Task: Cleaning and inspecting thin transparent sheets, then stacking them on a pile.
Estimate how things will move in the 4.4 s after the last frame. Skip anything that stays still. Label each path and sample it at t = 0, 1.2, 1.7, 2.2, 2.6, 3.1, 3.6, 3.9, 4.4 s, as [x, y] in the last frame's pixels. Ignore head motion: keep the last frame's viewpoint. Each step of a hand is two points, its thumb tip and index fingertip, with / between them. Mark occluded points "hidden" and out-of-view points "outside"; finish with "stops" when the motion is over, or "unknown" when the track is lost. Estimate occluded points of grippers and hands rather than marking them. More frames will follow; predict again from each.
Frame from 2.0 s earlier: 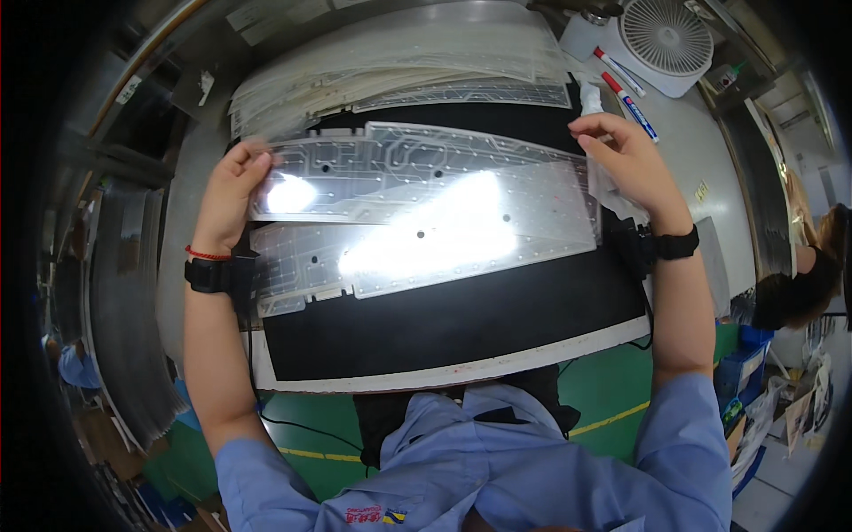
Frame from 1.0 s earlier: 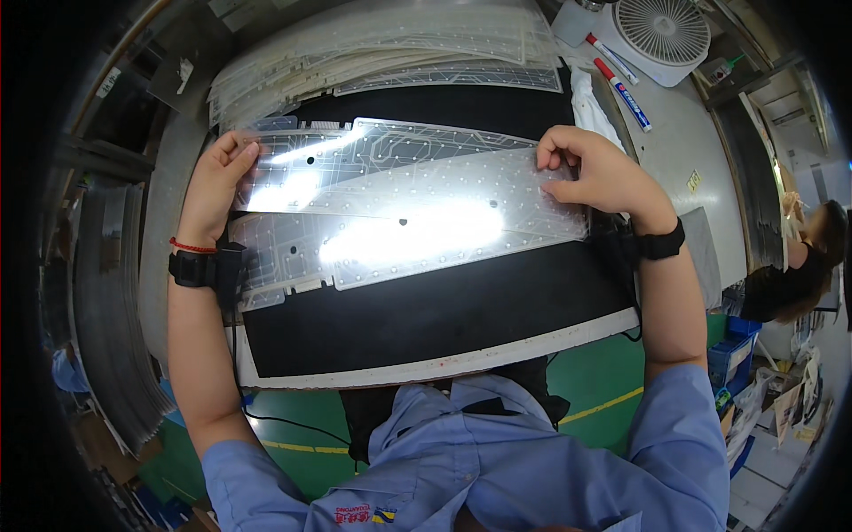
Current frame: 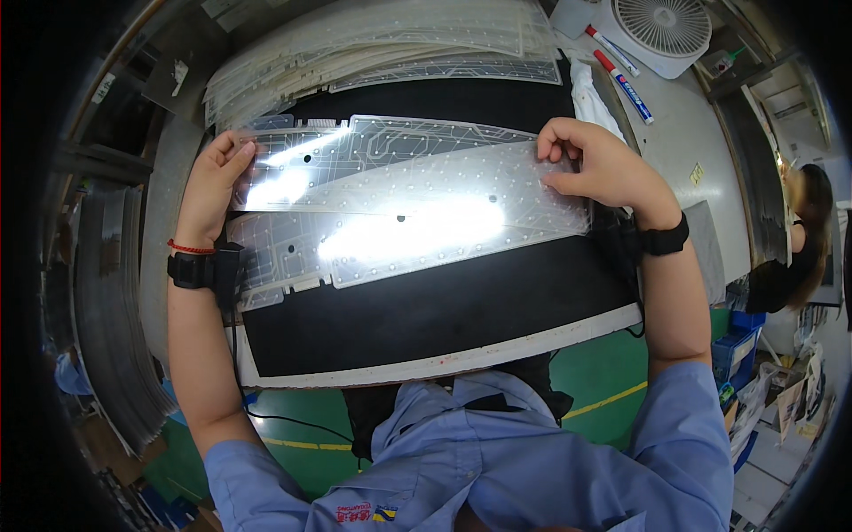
transparent circuit sheet: [399, 164] [399, 164] [400, 165] [405, 162] [402, 114] [406, 102] [411, 78] [414, 82] [359, 55]
left hand: [252, 144]/[257, 146] [252, 146]/[258, 146] [253, 146]/[258, 145] [247, 144]/[253, 139] [233, 137]/[242, 131] [222, 127]/[235, 124] [215, 127]/[224, 115] [224, 132]/[229, 120] [199, 125]/[205, 118]
right hand: [553, 184]/[551, 162] [555, 188]/[551, 163] [547, 190]/[551, 163] [584, 106]/[573, 98] [577, 93]/[564, 100] [598, 89]/[587, 93] [618, 83]/[611, 71] [612, 86]/[609, 67] [596, 91]/[592, 69]

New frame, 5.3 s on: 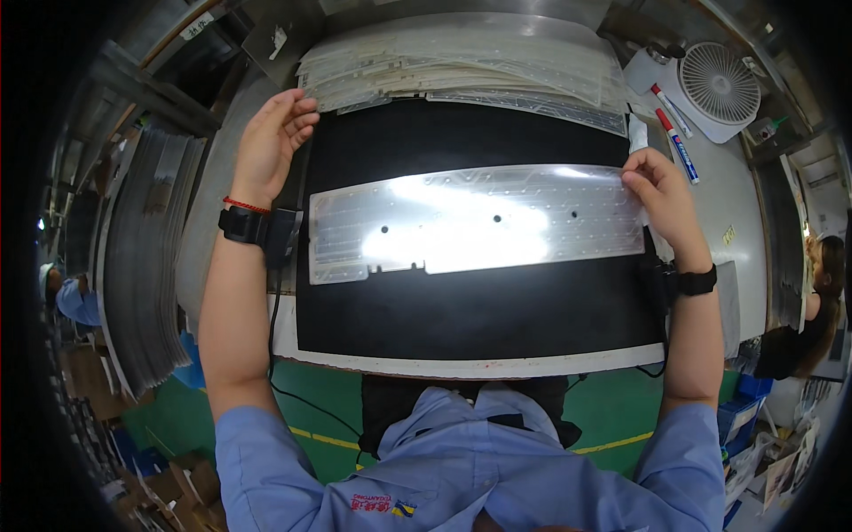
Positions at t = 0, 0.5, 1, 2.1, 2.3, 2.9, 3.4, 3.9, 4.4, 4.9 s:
transparent circuit sheet: [485, 219] [502, 192] [503, 185] [502, 194] [504, 186] [496, 170] [492, 126] [494, 125] [498, 117] [495, 127]
left hand: [285, 95]/[304, 90] [348, 150]/[355, 139] [351, 145]/[360, 134] [355, 160]/[366, 138] [354, 165]/[360, 145] [342, 126]/[349, 136] [318, 112]/[331, 116] [310, 103]/[322, 114] [312, 106]/[320, 100] [317, 116]/[320, 115]
right hand: [626, 176]/[628, 174] [648, 155]/[644, 152] [661, 143]/[652, 138] [641, 160]/[636, 154] [645, 156]/[640, 151] [645, 150]/[642, 144] [662, 142]/[648, 142] [668, 141]/[653, 150] [664, 145]/[666, 127] [658, 149]/[663, 118]

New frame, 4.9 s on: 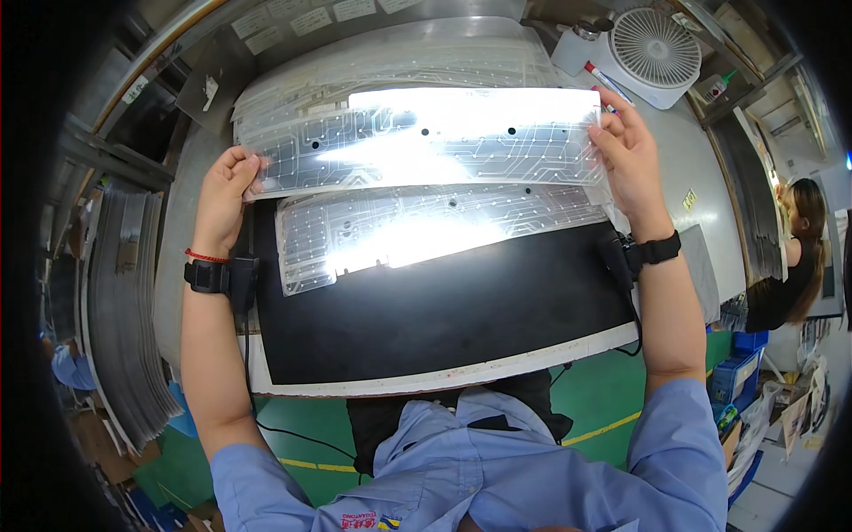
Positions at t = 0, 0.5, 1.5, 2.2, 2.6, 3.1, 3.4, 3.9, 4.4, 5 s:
right hand: [592, 126]/[594, 94] [596, 126]/[588, 108] [585, 142]/[581, 117] [595, 133]/[585, 113] [588, 137]/[585, 114] [586, 138]/[584, 117] [588, 138]/[584, 117] [597, 130]/[584, 115] [594, 124]/[582, 116] [603, 125]/[598, 115]

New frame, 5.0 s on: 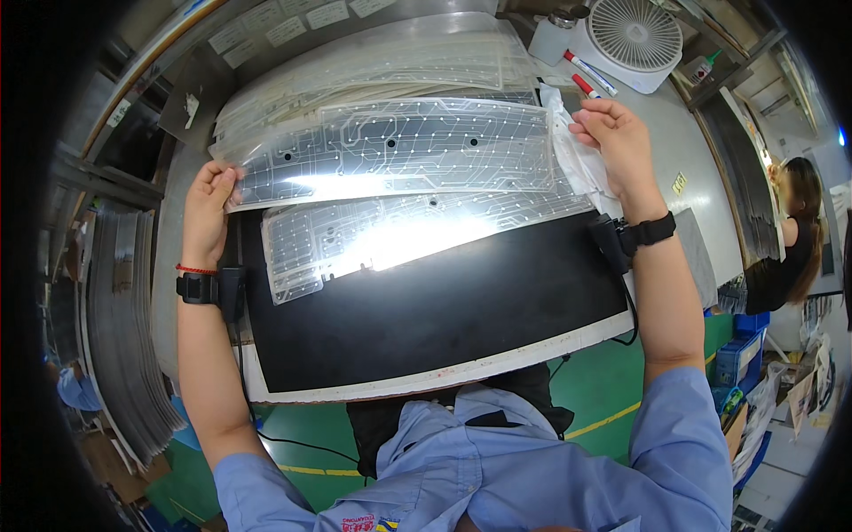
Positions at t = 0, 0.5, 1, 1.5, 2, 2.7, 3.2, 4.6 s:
transparent circuit sheet: [390, 146] [395, 125] [397, 127] [412, 142] [363, 97] [353, 84] [353, 84] hidden
transparent circuit sheet: [425, 223] [425, 223] [425, 223] [425, 223] [425, 223] [405, 218] [401, 213] [397, 162]
left hand: [229, 170]/[235, 168] [225, 165]/[232, 158] [212, 172]/[213, 160] [243, 171]/[256, 163] [218, 162]/[227, 159] [201, 158]/[215, 144] [231, 163]/[245, 157] [264, 183]/[265, 176]
right hand: [585, 112]/[579, 103] [566, 114]/[559, 121] [593, 99]/[577, 95] [570, 115]/[564, 109] [558, 122]/[554, 111] [551, 168]/[553, 144] [553, 167]/[556, 154] [554, 139]/[556, 139]

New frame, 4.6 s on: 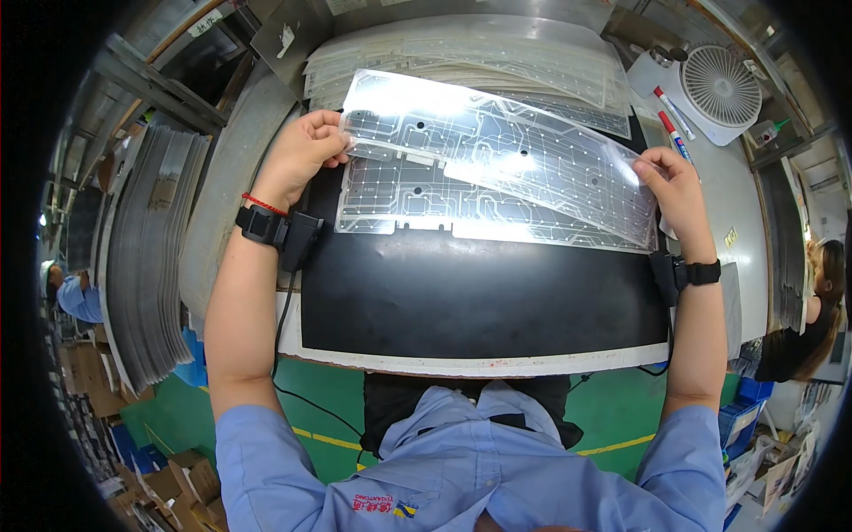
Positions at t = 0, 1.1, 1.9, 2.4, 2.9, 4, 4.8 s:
transparent circuit sheet: [506, 149] [506, 146] [504, 147] [491, 126] [502, 104] [489, 95] [488, 92]
left hand: [348, 134]/[349, 128] [344, 123]/[347, 119] [339, 114]/[349, 120] [319, 110]/[327, 110] [317, 106]/[327, 106] [308, 105]/[316, 103] [306, 104]/[315, 101]
right hand: [637, 167]/[638, 168] [636, 167]/[637, 166] [636, 167]/[637, 165] [656, 147]/[647, 161] [665, 145]/[657, 150] [649, 158]/[648, 144] [651, 160]/[649, 147]

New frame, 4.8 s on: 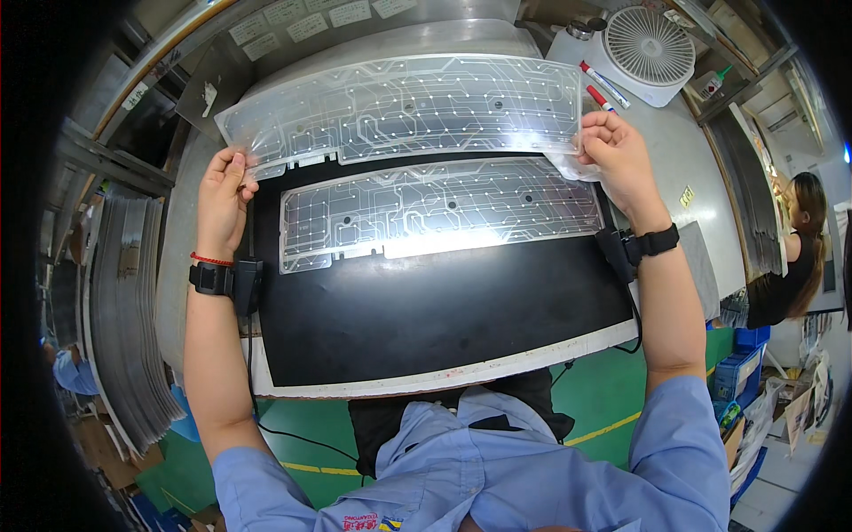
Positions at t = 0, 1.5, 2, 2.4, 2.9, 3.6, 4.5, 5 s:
transparent circuit sheet: [405, 106] [401, 109] [406, 110] [386, 86] [379, 82] [379, 82] [379, 82] hidden
transparent circuit sheet: [441, 206] [441, 206] [441, 206] [441, 206] [450, 199] [447, 193] [433, 167] [420, 147]
left hand: [237, 155]/[245, 151] [236, 156]/[243, 151] [238, 156]/[246, 150] [226, 157]/[237, 149] [220, 150]/[234, 133] [278, 168]/[287, 160] [272, 165]/[284, 164] [257, 161]/[269, 159]
right hand: [581, 138]/[578, 125] [582, 138]/[572, 117] [566, 140]/[561, 127] [586, 126]/[575, 107] [570, 159]/[572, 133] [567, 198]/[571, 147] [558, 173]/[569, 122] [602, 110]/[576, 105]

